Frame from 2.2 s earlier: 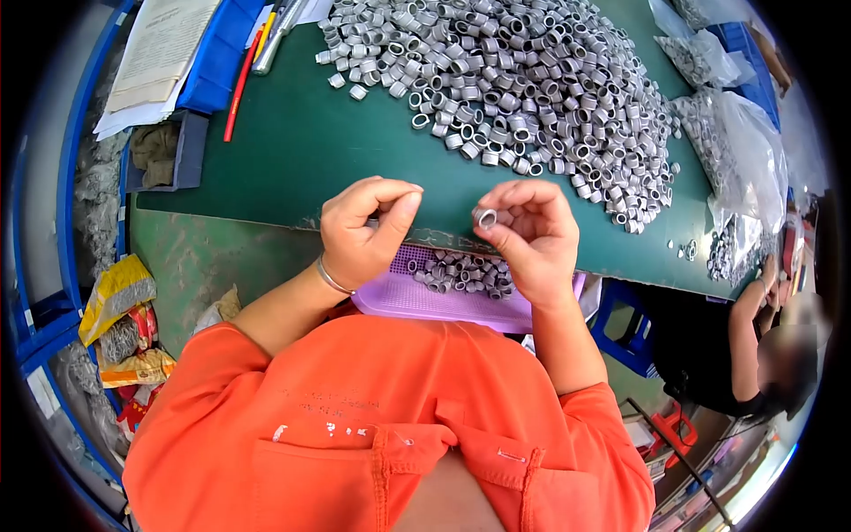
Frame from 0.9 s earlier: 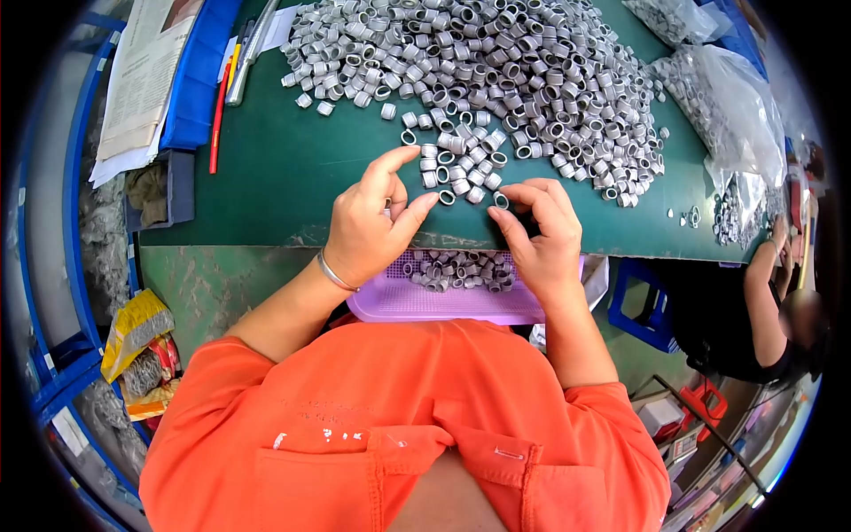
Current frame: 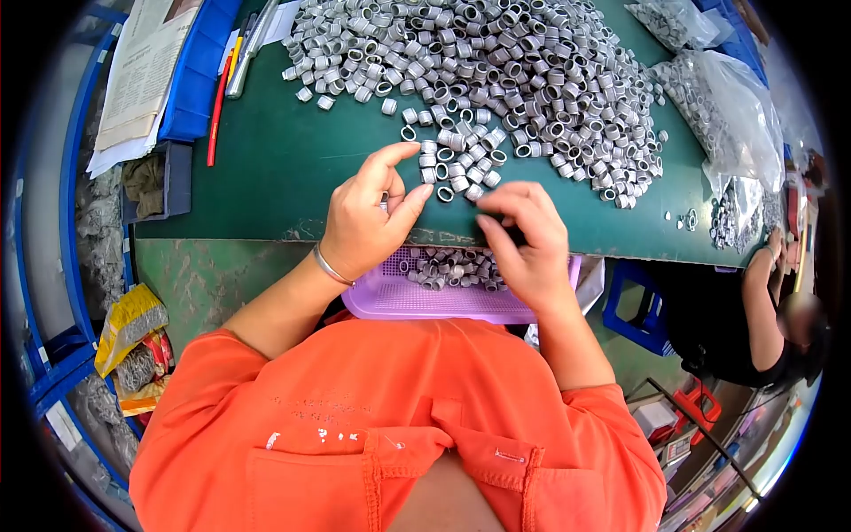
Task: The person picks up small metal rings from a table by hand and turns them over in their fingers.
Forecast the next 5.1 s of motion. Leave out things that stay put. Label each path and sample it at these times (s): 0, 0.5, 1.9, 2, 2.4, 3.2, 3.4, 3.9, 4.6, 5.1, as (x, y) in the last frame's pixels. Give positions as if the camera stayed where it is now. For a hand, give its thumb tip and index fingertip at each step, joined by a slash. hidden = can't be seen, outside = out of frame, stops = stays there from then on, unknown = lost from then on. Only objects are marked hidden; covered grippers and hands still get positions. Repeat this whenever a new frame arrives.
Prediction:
small metal ring: (473, 193) (497, 212) hidden hidden hidden hidden hidden hidden hidden hidden
small metal ring: (492, 178) (492, 178) (506, 209) (492, 234) hidden hidden hidden hidden hidden hidden
small metal ring: (459, 184) (459, 184) (459, 184) (459, 184) (482, 197) hidden hidden hidden hidden hidden
small metal ring: hidden hidden hidden hidden hidden hidden (450, 181) (449, 182) (446, 216) (445, 213)
right hand: (484, 226)/(486, 209) (512, 211)/(495, 199) (509, 220)/(520, 201) (502, 236)/(503, 224) (482, 208)/(483, 181) (455, 208)/(453, 186) (455, 208)/(458, 185) (459, 208)/(456, 189) (455, 226)/(474, 198) (465, 209)/(458, 196)

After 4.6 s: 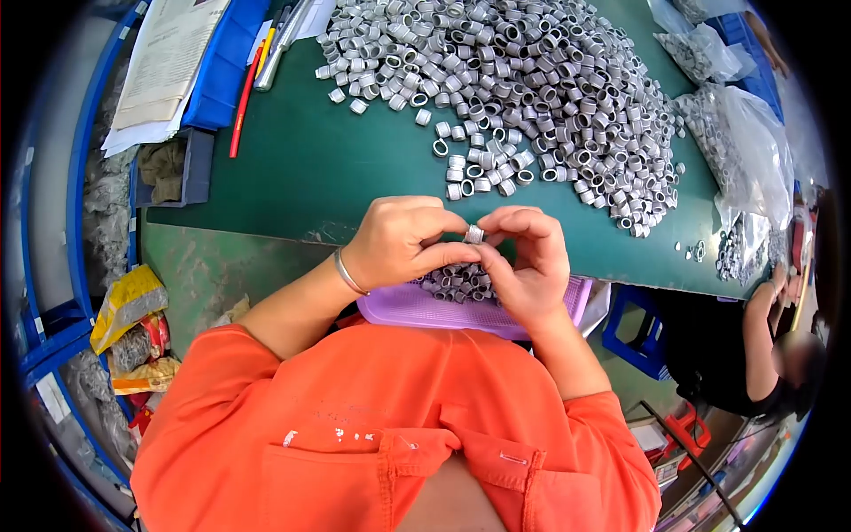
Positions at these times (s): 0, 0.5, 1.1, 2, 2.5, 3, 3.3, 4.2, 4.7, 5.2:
small metal ring: (473, 234) (473, 231) (473, 234) (470, 239) (469, 241) (408, 203) hidden hidden hidden hidden
small metal ring: hidden hidden hidden hidden hidden (524, 176) (534, 195) (530, 221) (525, 228) hidden
left hand: (469, 255)/(463, 228) (464, 242)/(462, 230) (462, 242)/(462, 232) (460, 248)/(454, 238) (459, 250)/(453, 237) (399, 183)/(409, 195) (387, 170)/(402, 175) (406, 184)/(412, 186) stops
right hand: (481, 244)/(503, 219) (492, 229)/(486, 215) (484, 229)/(475, 228) (483, 230)/(473, 236) (484, 232)/(474, 239) (523, 195)/(531, 177) (532, 202)/(540, 187) (517, 228)/(529, 191) (529, 239)/(529, 213) (515, 218)/(519, 199)

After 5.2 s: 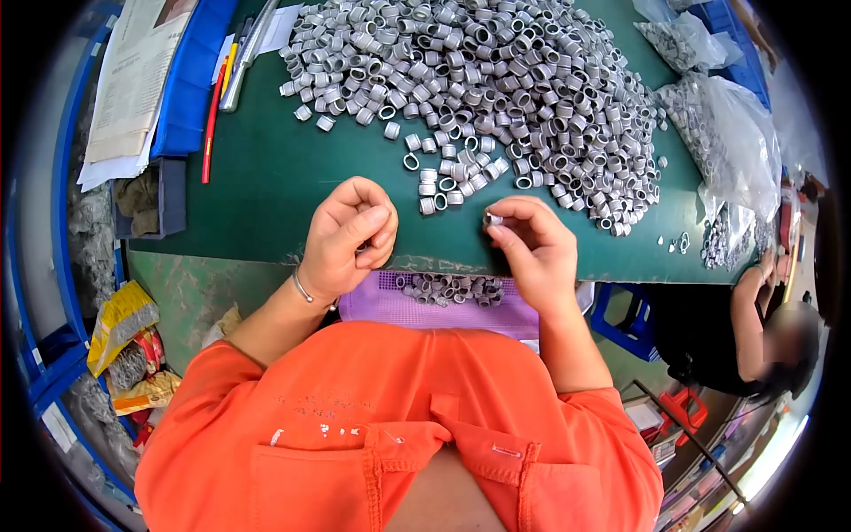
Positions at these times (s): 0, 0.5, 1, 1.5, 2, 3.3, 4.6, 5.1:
handful of metal rings: (363, 247) hidden hidden hidden (384, 265) (411, 259) (413, 265) hidden
small metal ring: hidden hidden (498, 185) (524, 208) (496, 284) hidden hidden hidden
small metal ring: hidden hidden hidden (510, 188) (510, 188) (526, 199) (502, 235) (468, 254)
left hand: (376, 207)/(382, 208) (373, 206)/(377, 209) (378, 213)/(381, 209) (450, 267)/(443, 260) (431, 255)/(421, 252) (438, 244)/(439, 244) (442, 245)/(443, 245) (453, 266)/(454, 251)
right hand: (491, 229)/(494, 210) (463, 268)/(447, 258) (470, 233)/(466, 210) (532, 213)/(537, 204) (522, 272)/(518, 278) (527, 213)/(534, 189) (501, 253)/(527, 215) (468, 265)/(473, 247)

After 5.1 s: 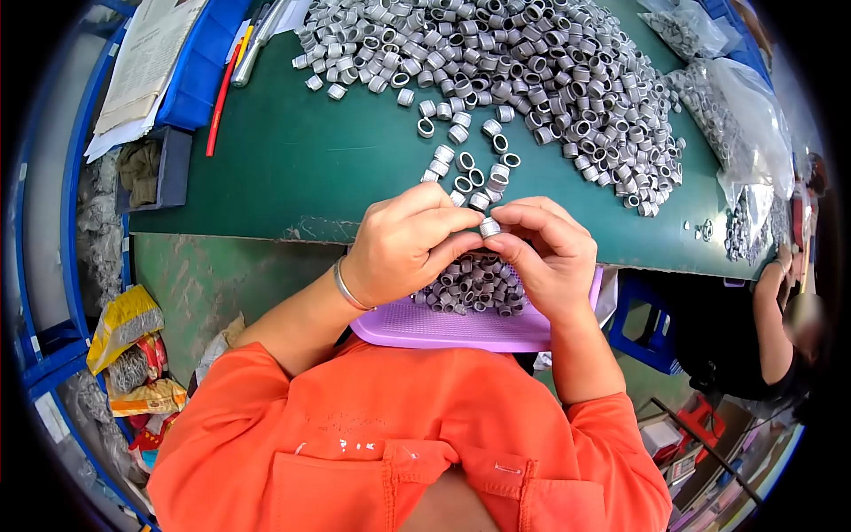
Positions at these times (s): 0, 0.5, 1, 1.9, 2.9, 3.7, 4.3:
handful of metal rings: hidden hidden hidden (412, 243) (406, 242) (396, 240) (370, 224)
small metal ring: (495, 189) (495, 189) (495, 185) (518, 201) hidden hidden hidden
small metal ring: (500, 173) (500, 173) (500, 173) (500, 173) (531, 205) hidden hidden
small metal ring: (511, 160) (511, 160) (511, 160) (511, 160) (511, 160) (527, 185) hidden
left hand: (473, 237)/(475, 216) (469, 231)/(478, 212) (455, 214)/(467, 204) (450, 211)/(459, 200) (443, 212)/(451, 201) (438, 207)/(443, 197) (413, 197)/(414, 186)
right hand: (490, 237)/(495, 214) (492, 239)/(503, 224) (500, 200)/(503, 180) (522, 208)/(519, 181) (539, 211)/(538, 188) (527, 198)/(539, 166) (503, 154)/(500, 127)

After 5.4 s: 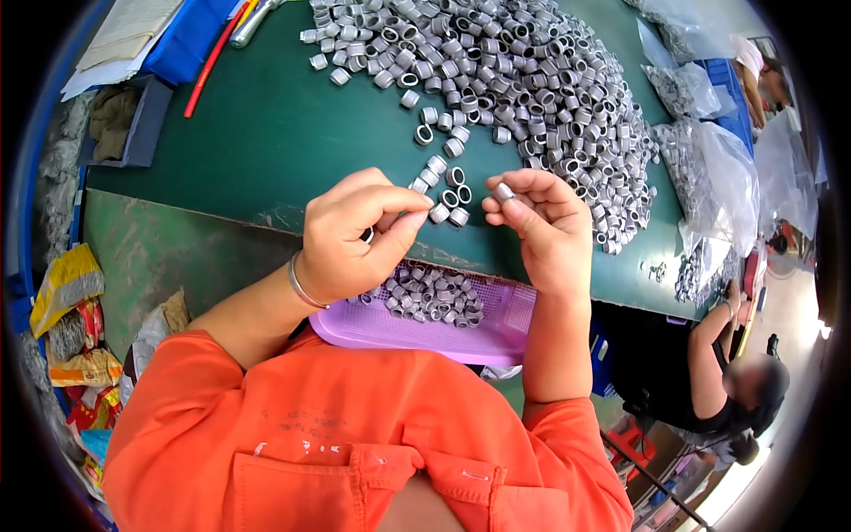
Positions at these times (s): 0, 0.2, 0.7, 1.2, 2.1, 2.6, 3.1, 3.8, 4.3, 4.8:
small metal ring: (504, 193) (494, 255) hidden hidden hidden hidden hidden hidden hidden hidden
small metal ring: (464, 194) (464, 194) (492, 199) (487, 279) hidden hidden hidden hidden hidden hidden
small metal ring: (459, 217) (459, 217) (459, 217) (459, 217) (477, 272) hidden hidden hidden hidden hidden
small metal ring: (439, 213) (439, 213) (439, 213) (439, 213) (439, 213) (469, 222) (480, 222) (481, 222) (518, 211) (517, 217)
left hand: (413, 209)/(422, 201) (412, 208)/(421, 200) (415, 211)/(424, 203) (414, 213)/(425, 204) (416, 210)/(425, 202) (460, 277)/(468, 265) unknown
right hand: (504, 199)/(505, 178) (508, 244)/(510, 245) (501, 200)/(497, 185) (509, 255)/(507, 260) (479, 273)/(483, 247) (459, 232)/(482, 210) (465, 231)/(516, 197) (474, 231)/(520, 204) (534, 212)/(523, 198) (536, 217)/(524, 204)

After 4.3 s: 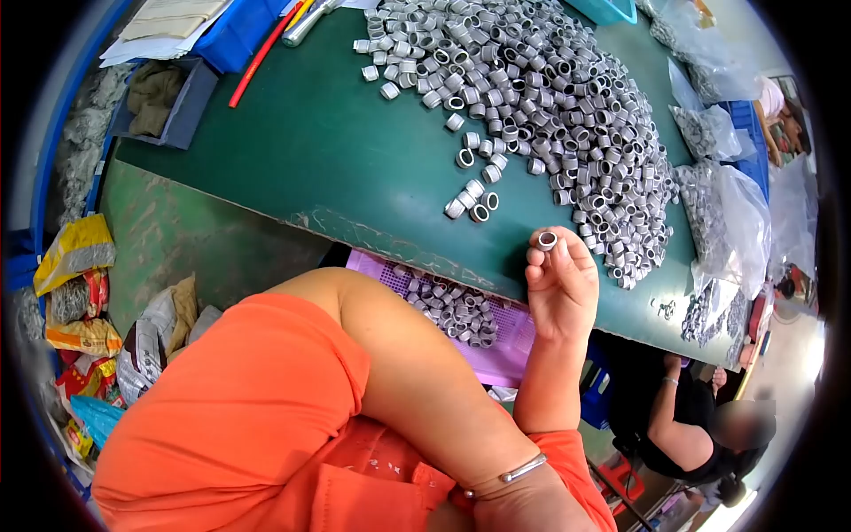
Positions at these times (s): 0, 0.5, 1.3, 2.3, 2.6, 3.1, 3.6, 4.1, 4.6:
small metal ring: (547, 241) (546, 246) (506, 240) hidden hidden hidden hidden hidden hidden
small metal ring: (491, 201) (491, 201) (491, 201) (513, 224) (464, 304) hidden hidden hidden hidden
small metal ring: hidden hidden (469, 199) (469, 199) (469, 199) (469, 199) (487, 235) (512, 265) hidden
small metal ring: hidden hidden (478, 185) (478, 185) (478, 185) (478, 185) (478, 185) (478, 185) (499, 235)
left hand: outside outside (374, 148)/(388, 183) (369, 138)/(386, 171) (368, 137)/(385, 170) unknown
right hand: (561, 242)/(551, 228) (562, 247)/(553, 234) (508, 247)/(512, 228) (518, 230)/(519, 212) (496, 224)/(479, 214) (509, 247)/(523, 219) (500, 247)/(502, 233) (525, 262)/(514, 250) (502, 246)/(500, 221)

